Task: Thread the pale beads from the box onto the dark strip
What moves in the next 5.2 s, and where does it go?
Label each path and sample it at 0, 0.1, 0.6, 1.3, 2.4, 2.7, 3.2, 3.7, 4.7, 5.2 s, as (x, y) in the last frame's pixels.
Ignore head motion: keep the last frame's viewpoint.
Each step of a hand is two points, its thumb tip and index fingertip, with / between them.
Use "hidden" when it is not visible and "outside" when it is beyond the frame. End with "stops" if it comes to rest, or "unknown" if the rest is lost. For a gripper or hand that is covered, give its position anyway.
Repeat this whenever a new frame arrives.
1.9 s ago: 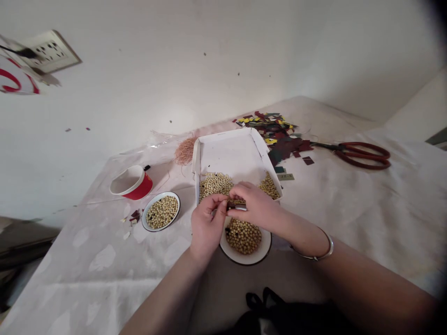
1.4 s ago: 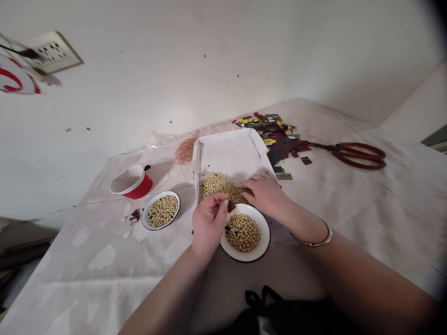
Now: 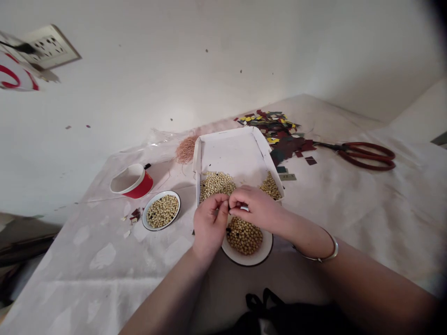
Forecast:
right hand: (232, 210)/(235, 211) (233, 209)/(235, 205) (234, 205)/(236, 197) (252, 192)/(252, 196) (236, 198)/(239, 198) (248, 190)/(246, 189) (250, 194)/(249, 197) (235, 208)/(237, 206) (248, 193)/(247, 193) (244, 192)/(245, 193)

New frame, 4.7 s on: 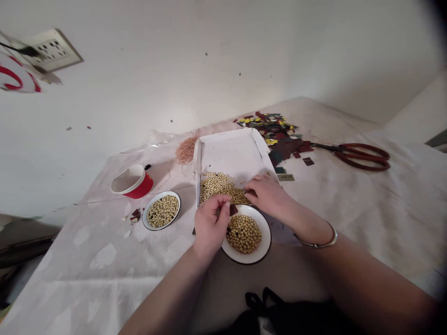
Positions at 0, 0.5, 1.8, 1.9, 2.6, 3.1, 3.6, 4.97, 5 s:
right hand: (247, 193)/(246, 193) (243, 192)/(244, 193) (235, 208)/(237, 208) (234, 214)/(236, 209) (250, 195)/(250, 198) (236, 200)/(240, 202) (234, 209)/(234, 202) stops

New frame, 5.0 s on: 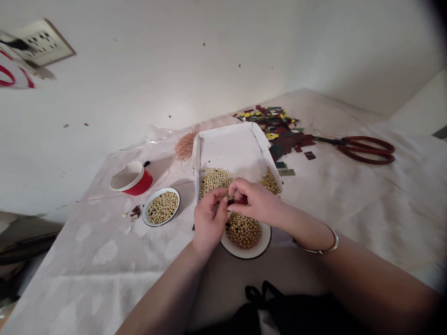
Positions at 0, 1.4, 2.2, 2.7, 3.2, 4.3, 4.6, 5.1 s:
right hand: (233, 207)/(233, 197) (227, 211)/(235, 201) (248, 189)/(248, 188) (243, 187)/(242, 190) (229, 206)/(232, 207) (232, 206)/(234, 203) (234, 207)/(237, 204) (227, 207)/(234, 210)

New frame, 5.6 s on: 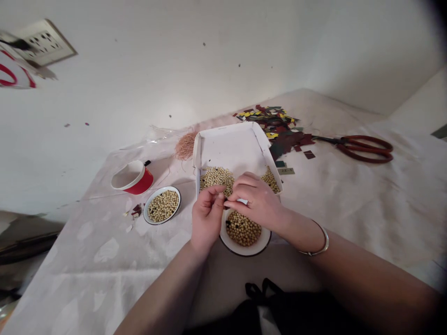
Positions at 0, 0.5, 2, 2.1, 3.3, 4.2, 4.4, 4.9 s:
small dark red strip: (226, 203) (228, 203) (226, 201) (226, 203) (234, 198) (233, 197) (234, 200) (235, 202)
left hand: (222, 195)/(224, 189) (222, 195)/(223, 188) (223, 195)/(224, 190) (223, 194)/(223, 189) (234, 204)/(232, 193) (230, 203)/(231, 196) (232, 205)/(233, 198) (234, 206)/(234, 201)
right hand: (226, 201)/(234, 206) (231, 194)/(233, 198) (226, 203)/(230, 209) (227, 202)/(231, 208) (234, 190)/(240, 197) (241, 182)/(241, 185) (244, 185)/(244, 187) (245, 186)/(247, 190)

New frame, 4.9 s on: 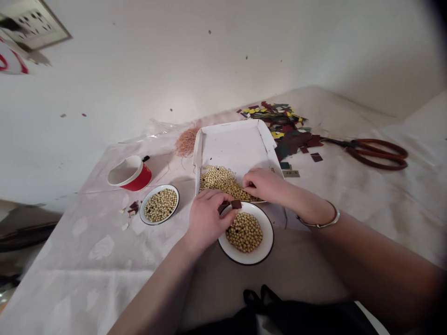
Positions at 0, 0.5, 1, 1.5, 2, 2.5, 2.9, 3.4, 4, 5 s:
small pale bead: hidden (242, 190) (234, 202) (234, 201) (233, 203) (234, 204) hidden hidden hidden hidden
right hand: (247, 188)/(249, 192) (244, 189)/(247, 191) (238, 203)/(238, 207) (236, 202)/(236, 204) (236, 203)/(237, 208) (238, 203)/(239, 206) (238, 204)/(239, 206) (237, 204)/(239, 207) (238, 204)/(241, 208) (240, 200)/(243, 205)

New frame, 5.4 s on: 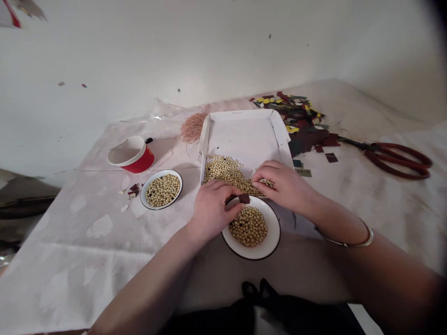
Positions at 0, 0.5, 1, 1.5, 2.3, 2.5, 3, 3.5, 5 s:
right hand: (256, 183)/(256, 186) (258, 187)/(258, 191) (260, 184)/(262, 188) (245, 196)/(247, 201) (246, 195)/(248, 201) (246, 194)/(249, 200) (248, 200)/(250, 206) (260, 185)/(258, 186) (239, 200)/(240, 200)

